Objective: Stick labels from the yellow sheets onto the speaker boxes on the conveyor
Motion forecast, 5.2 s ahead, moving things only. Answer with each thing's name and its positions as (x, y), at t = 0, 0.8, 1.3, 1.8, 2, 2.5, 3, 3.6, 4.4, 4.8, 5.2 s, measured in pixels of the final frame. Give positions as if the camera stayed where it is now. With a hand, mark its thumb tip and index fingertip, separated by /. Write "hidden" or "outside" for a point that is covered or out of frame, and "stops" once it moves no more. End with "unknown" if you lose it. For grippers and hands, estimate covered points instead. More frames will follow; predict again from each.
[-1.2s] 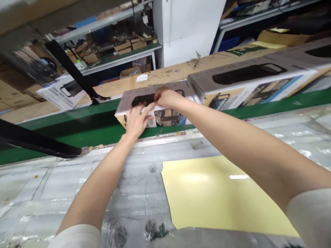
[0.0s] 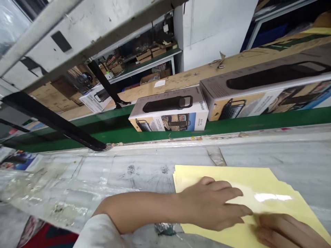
speaker box: (170, 110) (170, 110) (169, 118) (167, 120) (166, 121) (158, 119) (153, 118) (152, 117) (145, 119) (131, 118) (128, 118)
left hand: (247, 220)/(248, 211) (200, 143)/(208, 145) (157, 98)/(158, 100) (151, 99)/(154, 101) (149, 99)/(152, 99) (156, 97)/(154, 100) (166, 96)/(161, 92) (238, 211)/(243, 203) (190, 117)/(182, 104) (159, 111)/(155, 106) (156, 110)/(152, 105)

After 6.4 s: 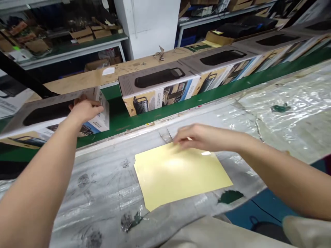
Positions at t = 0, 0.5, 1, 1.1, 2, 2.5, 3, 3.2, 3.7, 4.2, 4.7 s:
speaker box: (159, 86) (159, 86) (159, 86) (159, 86) (152, 88) (149, 90) (146, 90) (143, 92) (143, 92) (143, 92) (138, 94)
left hand: (101, 105)/(101, 106) (176, 167)/(178, 160) (174, 166)/(176, 159) (174, 167)/(175, 159) (146, 99)/(147, 90) (144, 100)/(143, 91) (142, 101)/(145, 89) (159, 121)/(162, 112) (178, 165)/(180, 153) (176, 164)/(179, 163) (102, 98)/(103, 97)
right hand: (177, 145)/(174, 147) (181, 159)/(178, 160) (187, 169)/(180, 172) (188, 171)/(179, 173) (154, 92)/(149, 87) (149, 97)/(146, 87) (165, 120)/(167, 123) (187, 152)/(184, 158) (193, 153)/(185, 158) (169, 130)/(178, 131) (95, 91)/(93, 83)

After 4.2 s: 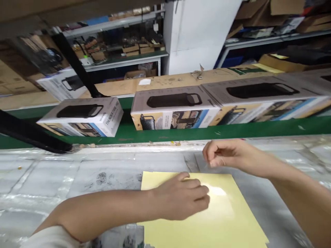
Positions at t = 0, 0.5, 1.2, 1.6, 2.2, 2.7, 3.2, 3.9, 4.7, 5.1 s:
speaker box: (175, 108) (171, 109) (161, 110) (159, 111) (156, 111) (156, 111) (156, 111) (156, 111) (154, 116) (150, 117)
left hand: (199, 201)/(203, 201) (138, 105)/(138, 104) (133, 109)/(134, 104) (132, 108)/(132, 102) (158, 120)/(157, 114) (194, 200)/(197, 196) (196, 201)/(198, 200) (194, 205)/(202, 211) (139, 95)/(140, 97) (137, 95)/(138, 97)
right hand: (205, 161)/(214, 165) (134, 98)/(134, 91) (136, 99)/(129, 101) (134, 106)/(127, 109) (219, 184)/(210, 183) (211, 179)/(208, 185) (210, 179)/(210, 185) (221, 168)/(226, 171) (144, 92)/(145, 86) (147, 91)/(143, 88)

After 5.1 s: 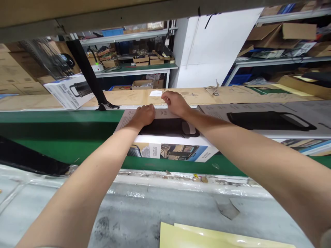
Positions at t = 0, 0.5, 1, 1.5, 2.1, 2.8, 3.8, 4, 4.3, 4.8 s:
speaker box: (165, 136) (152, 130) (163, 142) (163, 142) (163, 142) (143, 135) (108, 131) (108, 132) (107, 133) (102, 139)
yellow label sheets: (202, 238) (202, 238) (202, 238) (202, 238) outside outside outside outside outside outside
left hand: (153, 109)/(153, 111) (164, 108)/(153, 107) (245, 218)/(240, 200) outside (175, 240)/(170, 220) (190, 138)/(179, 119) (142, 131)/(137, 116) (142, 131)/(137, 114) (141, 135)/(145, 127) (193, 235)/(184, 205)
right hand: (165, 106)/(160, 101) (187, 143)/(184, 134) outside outside outside outside/(323, 224) unknown

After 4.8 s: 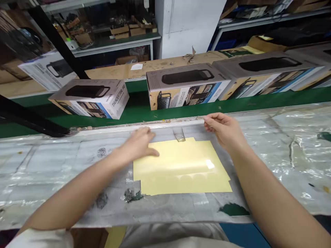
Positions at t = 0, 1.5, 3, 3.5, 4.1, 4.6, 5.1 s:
speaker box: (187, 85) (187, 85) (187, 85) (170, 87) (167, 86) (166, 87) (162, 88)
yellow label sheets: (181, 167) (188, 165) stops
left hand: (154, 144)/(152, 134) outside (153, 171)/(158, 169) (164, 96)/(166, 86) (161, 95)/(161, 87) (160, 96)/(164, 87) (157, 148)/(165, 145)
right hand: (200, 117)/(205, 119) (168, 174)/(168, 173) (162, 146)/(167, 147) (172, 90)/(168, 82) (164, 94)/(161, 80) (158, 127)/(158, 131) (159, 168)/(157, 173)

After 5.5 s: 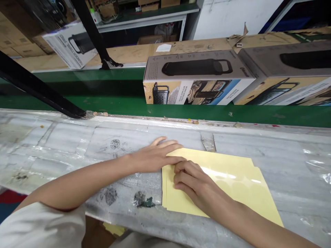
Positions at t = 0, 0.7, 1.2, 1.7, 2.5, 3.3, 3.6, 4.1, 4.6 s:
speaker box: (198, 77) (189, 78) (183, 77) (179, 80) (172, 76) (172, 76) (168, 78) (172, 91) (168, 92)
clear round label: hidden hidden hidden hidden hidden hidden (208, 106) (164, 52) hidden
left hand: (165, 156)/(185, 163) (152, 71)/(150, 67) (148, 75)/(147, 68) (145, 77)/(141, 70) (148, 85)/(143, 76) (164, 155)/(177, 161) (164, 51)/(169, 46) (159, 60)/(159, 64) (155, 60)/(157, 64)
right hand: (179, 179)/(177, 190) (144, 58)/(148, 48) (139, 69)/(136, 60) (140, 74)/(137, 77) (182, 161)/(176, 166) (198, 163)/(206, 167) (206, 96)/(208, 97) (164, 54)/(166, 46) (166, 58)/(160, 50)

